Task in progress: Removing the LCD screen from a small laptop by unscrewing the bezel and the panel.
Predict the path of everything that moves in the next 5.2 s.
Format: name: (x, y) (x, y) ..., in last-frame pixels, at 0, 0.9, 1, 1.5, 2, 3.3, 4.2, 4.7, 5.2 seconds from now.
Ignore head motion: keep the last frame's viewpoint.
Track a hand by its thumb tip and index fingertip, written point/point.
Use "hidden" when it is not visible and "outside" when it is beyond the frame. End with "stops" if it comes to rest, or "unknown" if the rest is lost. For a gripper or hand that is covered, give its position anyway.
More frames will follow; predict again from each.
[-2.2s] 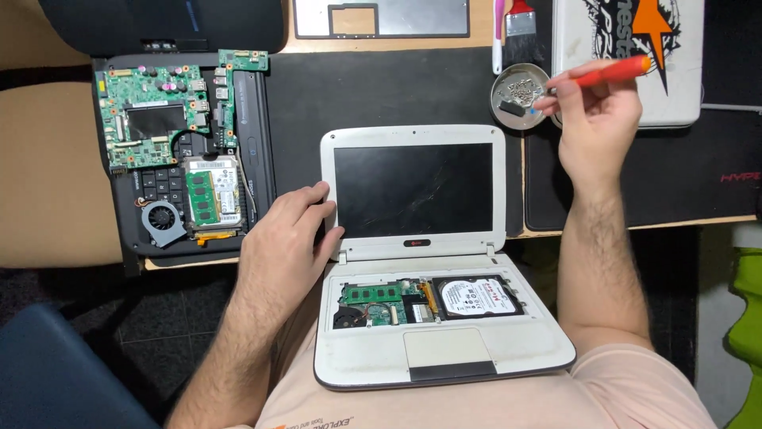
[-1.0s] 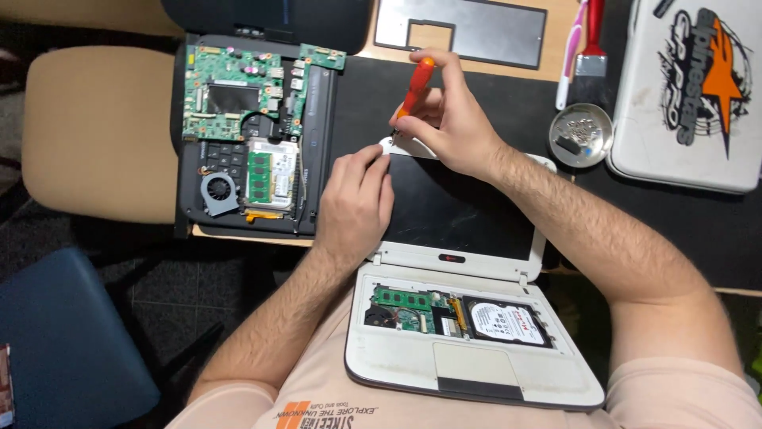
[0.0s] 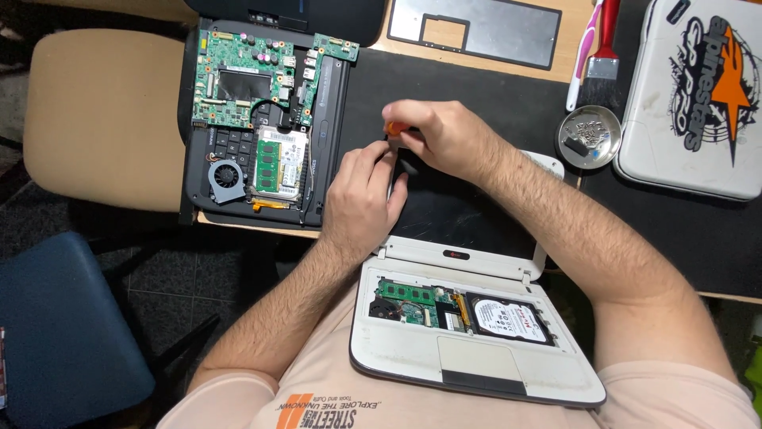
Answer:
red and orange screwdriver: (394, 130) (394, 131) (392, 128) (386, 86) (446, 82) (450, 86) (490, 101) (474, 117) (495, 102)
left hand: (401, 174)/(393, 155) (400, 173)/(392, 156) (401, 173)/(392, 156) (400, 172)/(393, 154) (403, 156)/(399, 125) (419, 150)/(409, 133) (434, 151)/(429, 136) stops
right hand: (396, 130)/(392, 108) (397, 128)/(393, 111) (393, 130)/(392, 111) (388, 117)/(368, 47) (428, 108)/(447, 40) (430, 113)/(447, 51) (468, 124)/(497, 65) (462, 132)/(478, 94) (465, 125)/(502, 82)

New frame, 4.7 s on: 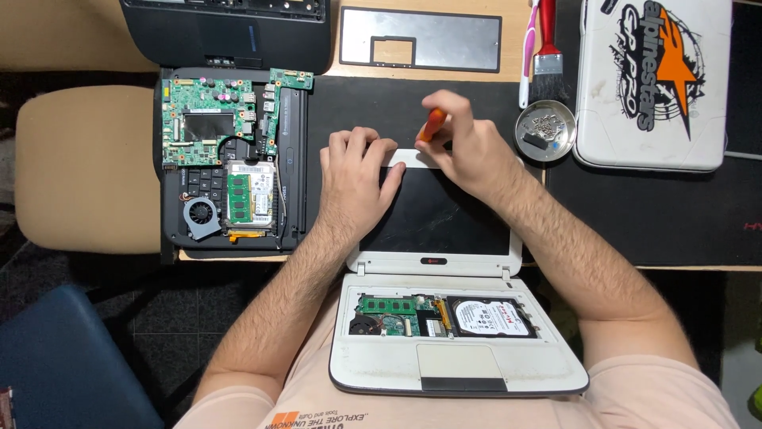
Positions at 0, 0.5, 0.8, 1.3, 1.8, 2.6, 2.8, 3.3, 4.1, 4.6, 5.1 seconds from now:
red and orange screwdriver: (430, 126) (447, 109) (443, 111) (432, 121) (426, 124) (525, 118) (512, 120) (509, 120) (459, 104) (464, 109) (464, 109)
left hand: (400, 165)/(391, 151) (400, 164)/(391, 150) (400, 164)/(391, 149) (400, 164)/(391, 149) (401, 165)/(392, 151) (430, 171)/(383, 149) (440, 170)/(390, 147) (470, 177)/(427, 143) (464, 176)/(432, 146) stops
right hand: (422, 141)/(429, 104) (422, 134)/(450, 90) (420, 136)/(446, 91) (415, 142)/(436, 104) (417, 144)/(426, 109) (500, 139)/(535, 78) (489, 139)/(519, 83) (485, 136)/(518, 83) (464, 147)/(469, 139) (452, 179)/(476, 153) (455, 175)/(472, 151)

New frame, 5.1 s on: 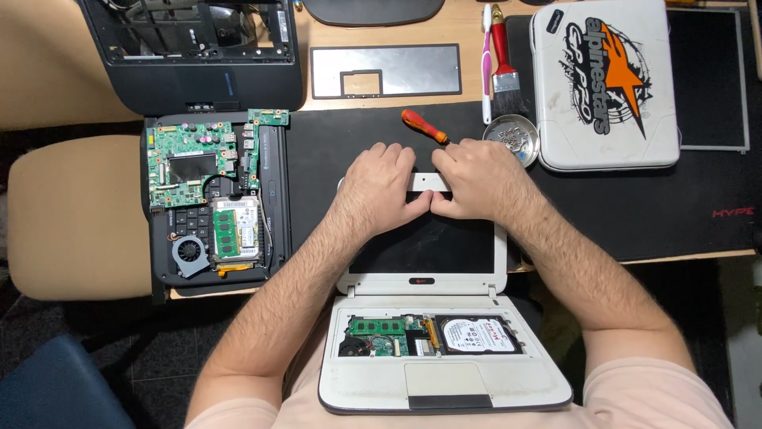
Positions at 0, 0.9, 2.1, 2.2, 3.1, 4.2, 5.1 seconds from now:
white screen bezel: (423, 230) (421, 229) (423, 229) (424, 229) (426, 228) (431, 241) (402, 132)
left hand: (434, 193)/(405, 169) (404, 197)/(358, 179) (347, 235)/(331, 222) (346, 244)/(331, 232) (337, 282)/(337, 248) (327, 219)/(321, 238) (339, 201)/(297, 143)
right hand: (431, 192)/(445, 168) (467, 194)/(487, 167) (490, 239)/(513, 222) (493, 250)/(515, 231) (504, 279)/(510, 231) (517, 205)/(528, 224) (498, 165)/(511, 134)

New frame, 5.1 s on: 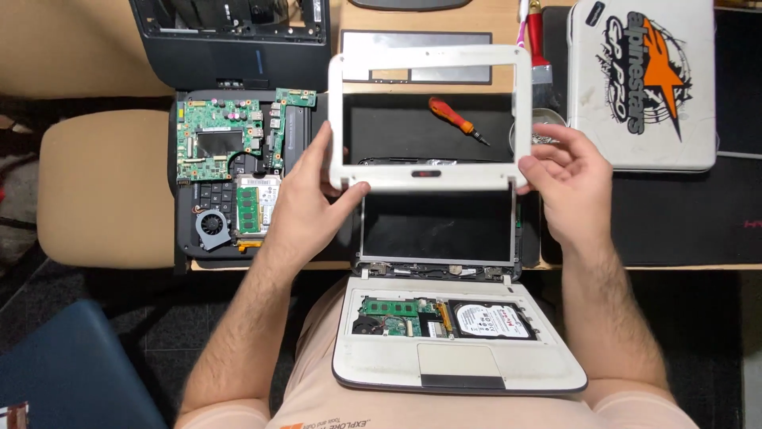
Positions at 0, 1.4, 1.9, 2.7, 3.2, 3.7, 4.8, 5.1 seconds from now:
red and orange screwdriver: (458, 120) (498, 148) (521, 189) (574, 188) (564, 204) (559, 197) (565, 189) (572, 205)
white screen bezel: (429, 119) (425, 66) (418, 70) stops
left hand: (360, 185)/(323, 125) (408, 136)/(421, 114) (413, 127)/(422, 110) (386, 183)/(389, 168) (361, 219)/(371, 194) (347, 227)/(370, 204) (375, 215)/(375, 206) (363, 206)/(366, 212)
right hand: (522, 159)/(538, 129) (509, 156)/(507, 152) (532, 206)/(533, 193) (547, 206)/(556, 182) (550, 213)/(534, 214) (546, 207)/(529, 208) (549, 197)/(535, 187) (549, 203)/(572, 194)

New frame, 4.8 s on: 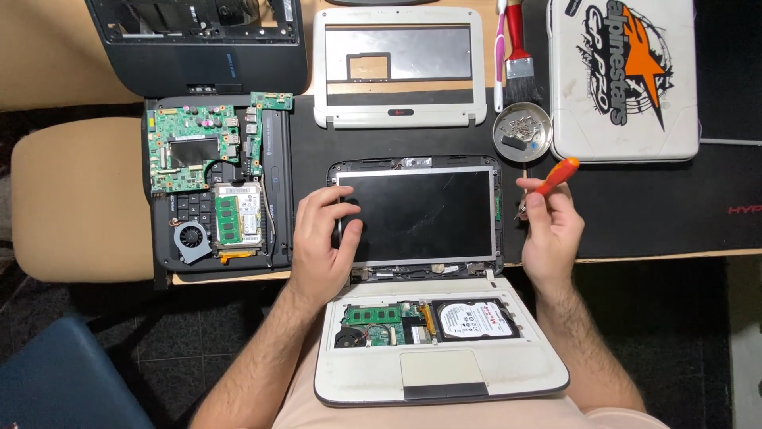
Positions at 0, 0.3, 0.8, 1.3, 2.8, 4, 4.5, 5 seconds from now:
red and orange screwdriver: (549, 185) (557, 200) (557, 208) (548, 166) (515, 159) stops
left hand: (358, 219)/(358, 209) (345, 211)/(349, 216) (339, 212)/(354, 214) (350, 211)/(353, 197) (359, 212)/(356, 201) stops
right hand: (534, 193)/(520, 182) (535, 198)/(557, 188) (536, 203)/(557, 193) (538, 164)/(578, 142) (526, 148)/(523, 145) (544, 146)/(543, 137) (524, 150)/(529, 140) (549, 139)/(528, 141)

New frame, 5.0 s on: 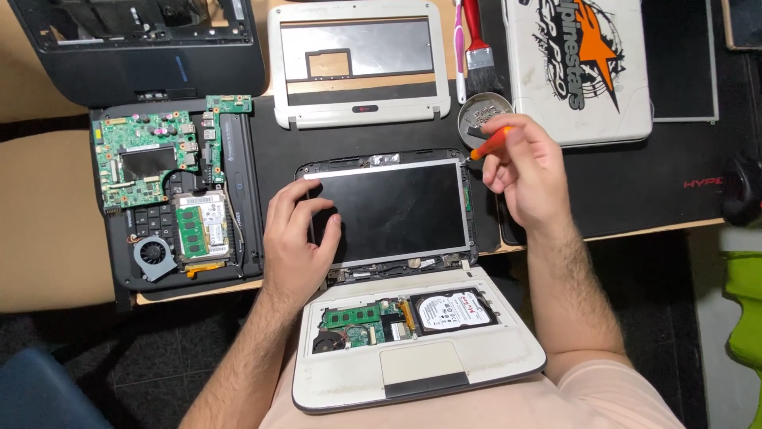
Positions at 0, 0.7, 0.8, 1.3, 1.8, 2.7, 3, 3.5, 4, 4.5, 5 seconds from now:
red and orange screwdriver: (488, 145) (485, 146) (485, 147) (493, 143) (498, 144) (486, 142) (497, 140) (542, 108) (560, 104) (419, 123) (295, 155)
left hand: (334, 215)/(331, 204) (334, 214)/(331, 204) (333, 214)/(331, 205) (333, 214)/(331, 205) (375, 239)/(359, 193) (427, 260)/(429, 182) (423, 258)/(429, 182) (423, 258)/(431, 178) (405, 254)/(413, 191) (350, 229)/(339, 206) (346, 227)/(335, 207)
right hand: (516, 128)/(496, 130) (513, 128)/(490, 131) (517, 126)/(489, 118) (490, 137)/(491, 125) (498, 135)/(496, 123) (489, 142)/(491, 119) (493, 140)/(503, 125) (521, 106)/(547, 89) (542, 100)/(552, 100) (395, 143)/(409, 110) (291, 166)/(280, 129)

